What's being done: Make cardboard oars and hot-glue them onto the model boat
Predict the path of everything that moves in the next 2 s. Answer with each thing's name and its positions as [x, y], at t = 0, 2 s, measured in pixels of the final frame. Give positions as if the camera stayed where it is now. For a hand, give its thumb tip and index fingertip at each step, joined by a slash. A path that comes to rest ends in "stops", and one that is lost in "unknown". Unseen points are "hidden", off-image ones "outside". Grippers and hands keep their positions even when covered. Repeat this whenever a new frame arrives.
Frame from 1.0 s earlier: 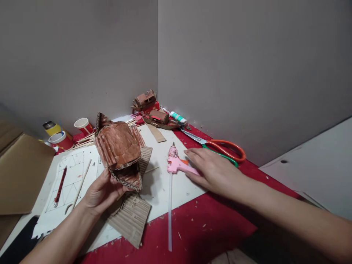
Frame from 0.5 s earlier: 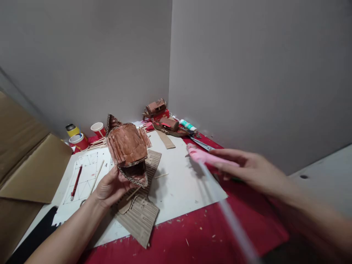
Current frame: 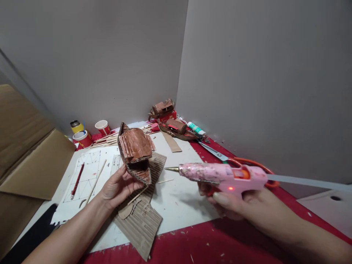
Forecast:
brown cardboard model boat: [135, 152] [154, 190]
pink hot glue gun: [228, 178] [205, 154]
left hand: [128, 165]/[138, 164] [139, 179]/[146, 182]
right hand: [206, 191]/[205, 196] [193, 164]/[185, 155]

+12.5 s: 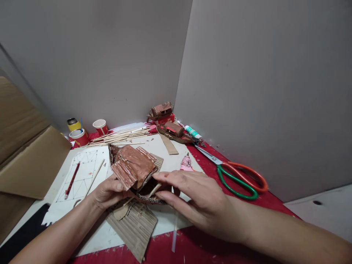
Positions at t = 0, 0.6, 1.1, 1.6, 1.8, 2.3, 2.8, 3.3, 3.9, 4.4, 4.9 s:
brown cardboard model boat: [134, 170] [134, 170] [136, 172] [135, 171] [130, 166] [130, 161] [136, 158] [135, 169] [135, 172] [133, 173] [132, 173]
oar with cardboard blade and wooden handle: [125, 206] [125, 206] [125, 206] [125, 206] [125, 206] [125, 206] [125, 206] [138, 197] [140, 198] [144, 220] [148, 212]
short wooden peg: [155, 190] [154, 186] [155, 187] [157, 187] [150, 177] [150, 167] [153, 164] [148, 174] [145, 176] stops
left hand: [124, 189]/[135, 172] [124, 188]/[134, 172] [128, 190]/[139, 174] [127, 193]/[141, 176] [123, 185]/[137, 164] unknown
right hand: [164, 194]/[155, 181] [164, 187]/[159, 183] [158, 190]/[164, 201] [158, 192]/[157, 195] [172, 176]/[172, 180] [162, 167]/[159, 171] [158, 171]/[156, 174] [156, 179]/[153, 183] [154, 181]/[153, 184] [153, 180]/[153, 182] [151, 183]/[153, 186]

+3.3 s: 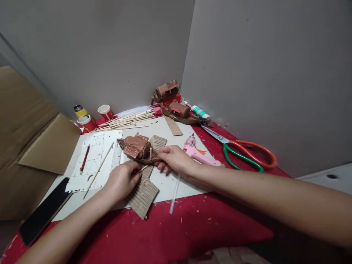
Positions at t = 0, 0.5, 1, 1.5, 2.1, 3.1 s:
pink hot glue gun: [193, 150] [193, 150] [193, 150] [193, 150] [188, 150] [189, 162]
oar with cardboard blade and wooden handle: [140, 171] [143, 171] [142, 185] [145, 178] [143, 180] [139, 183]
left hand: [139, 175]/[142, 174] [137, 174]/[139, 176] [148, 175]/[143, 178] [153, 168]/[149, 174] [149, 168]/[147, 176] [152, 177]/[150, 178]
right hand: [158, 157]/[155, 160] [156, 159]/[154, 161] [155, 158]/[155, 160] [151, 159]/[154, 161] [196, 157]/[200, 153] [179, 171]/[165, 159]

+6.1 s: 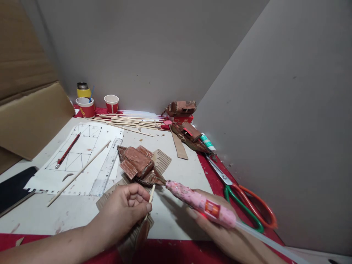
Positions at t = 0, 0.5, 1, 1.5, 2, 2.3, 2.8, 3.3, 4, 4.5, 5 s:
pink hot glue gun: [203, 205] [209, 181] [208, 173] stops
oar with cardboard blade and wooden handle: [148, 213] [146, 215] [145, 198] [150, 189] [151, 186] [151, 185] [150, 184] [150, 184] [148, 187] [147, 188] [147, 184]
left hand: [155, 207]/[149, 205] [156, 205]/[150, 202] [152, 198]/[151, 197] [150, 193]/[152, 193] [147, 191]/[154, 189] [148, 188]/[154, 186] [147, 187]/[152, 183] [146, 188]/[151, 186] [147, 194]/[149, 192] [138, 191]/[138, 191] [144, 190]/[140, 193]
right hand: [186, 207]/[179, 202] [208, 187]/[208, 183] [184, 174]/[179, 174] [153, 172]/[149, 177] [154, 172]/[154, 180] [154, 173]/[154, 183] [154, 177]/[151, 179] [156, 177]/[154, 179] [156, 177]/[152, 176] [156, 177]/[152, 176] [153, 174]/[150, 177]

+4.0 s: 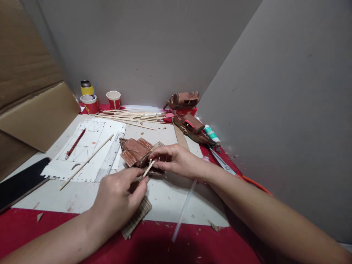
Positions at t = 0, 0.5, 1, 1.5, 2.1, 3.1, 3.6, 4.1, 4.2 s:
oar with cardboard blade and wooden handle: [146, 173] [144, 174] [146, 171] [147, 170] [146, 172] [146, 174] [142, 179] stops
left hand: [144, 179]/[146, 178] [136, 177]/[136, 176] [142, 177]/[140, 180] [143, 176]/[139, 182] [140, 174]/[140, 181] [143, 179]/[144, 181] [125, 173]/[125, 177] [119, 162]/[119, 168] [122, 164]/[123, 166]

